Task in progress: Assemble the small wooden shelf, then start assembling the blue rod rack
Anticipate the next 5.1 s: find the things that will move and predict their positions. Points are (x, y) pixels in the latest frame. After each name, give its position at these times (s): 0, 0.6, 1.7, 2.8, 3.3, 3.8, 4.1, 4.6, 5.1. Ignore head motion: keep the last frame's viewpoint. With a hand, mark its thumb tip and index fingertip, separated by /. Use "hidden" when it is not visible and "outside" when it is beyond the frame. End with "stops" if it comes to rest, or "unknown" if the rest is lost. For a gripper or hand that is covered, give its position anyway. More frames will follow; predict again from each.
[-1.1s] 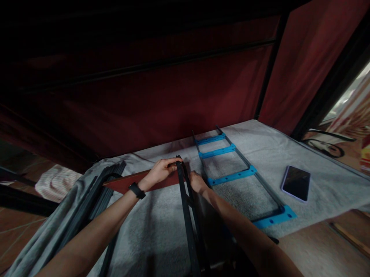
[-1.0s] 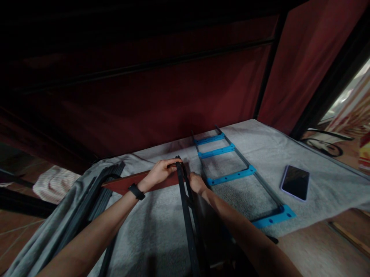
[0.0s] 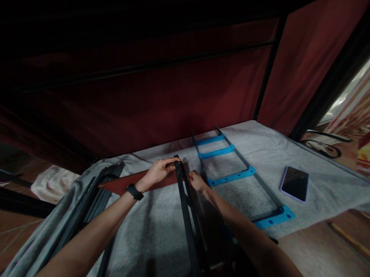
small wooden shelf with black metal frame: (148, 185) (149, 186) (152, 186) (151, 186) (145, 190) (122, 180) (19, 149) (7, 235) (21, 257)
left hand: (176, 168)/(180, 162) (178, 169)/(182, 164) (180, 171)/(184, 165) (96, 192)/(100, 193) (105, 181)/(110, 187) (46, 183)/(42, 193) unknown

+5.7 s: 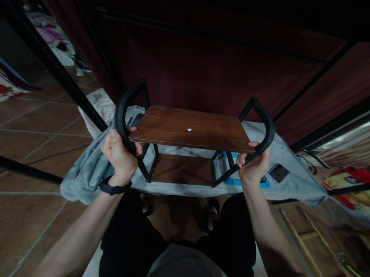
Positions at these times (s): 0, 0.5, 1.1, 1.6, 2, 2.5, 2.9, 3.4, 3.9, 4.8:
small wooden shelf with black metal frame: (191, 131) (193, 131) (193, 131) (187, 130) (184, 128) stops
left hand: (112, 130)/(132, 133) (116, 131)/(137, 131) (118, 132)/(139, 131) (111, 132)/(134, 128) (110, 132)/(129, 125) (111, 128)/(111, 131) (117, 131)/(112, 134) (119, 133)/(115, 130) (116, 131)/(114, 134) (120, 134)/(119, 131)
right hand: (270, 148)/(251, 144) (273, 149)/(253, 146) (272, 147)/(253, 143) (264, 146)/(248, 142) (259, 146)/(251, 143) (251, 149)/(249, 147) (254, 148)/(250, 149) (256, 146)/(251, 151) (254, 142)/(249, 153) (254, 149)/(259, 158)

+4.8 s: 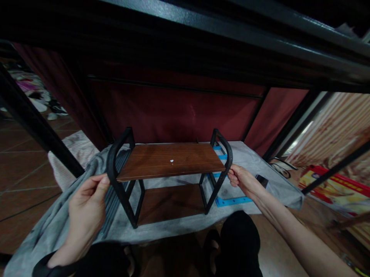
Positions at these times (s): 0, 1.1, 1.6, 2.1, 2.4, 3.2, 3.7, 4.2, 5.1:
right hand: (228, 169)/(234, 175) (226, 167)/(228, 171) (226, 166)/(228, 172) (225, 166)/(228, 173) (224, 164)/(227, 171) stops

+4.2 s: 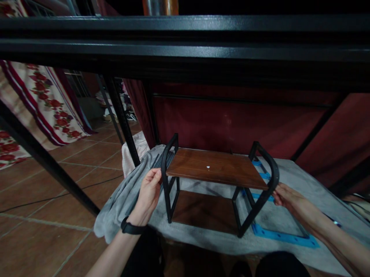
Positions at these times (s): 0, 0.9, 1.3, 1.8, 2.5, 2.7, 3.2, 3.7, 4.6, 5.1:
left hand: (163, 172)/(162, 173) (163, 170)/(162, 169) (163, 170)/(160, 169) (167, 170)/(163, 171) (165, 170)/(163, 170) (164, 172)/(161, 172) (161, 170)/(162, 170) (173, 154)/(172, 155) unknown
right hand: (273, 185)/(275, 195) (271, 182)/(273, 192) (269, 182)/(274, 192) (276, 180)/(279, 191) (274, 182)/(276, 190) (275, 182)/(276, 192) (276, 184)/(274, 194) (258, 163)/(253, 162) (250, 155)/(253, 163) (250, 155)/(253, 161)

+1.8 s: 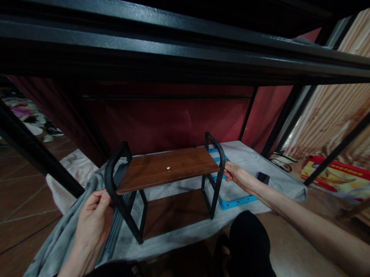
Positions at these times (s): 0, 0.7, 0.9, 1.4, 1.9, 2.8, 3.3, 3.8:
left hand: (112, 192)/(109, 194) (110, 193)/(108, 194) (109, 195)/(106, 197) (103, 195)/(107, 194) (122, 168)/(122, 170) unknown
right hand: (222, 163)/(226, 171) (222, 165)/(225, 171) (222, 165)/(226, 172) (225, 166)/(226, 174) (211, 152)/(209, 152) (205, 147)/(209, 153) stops

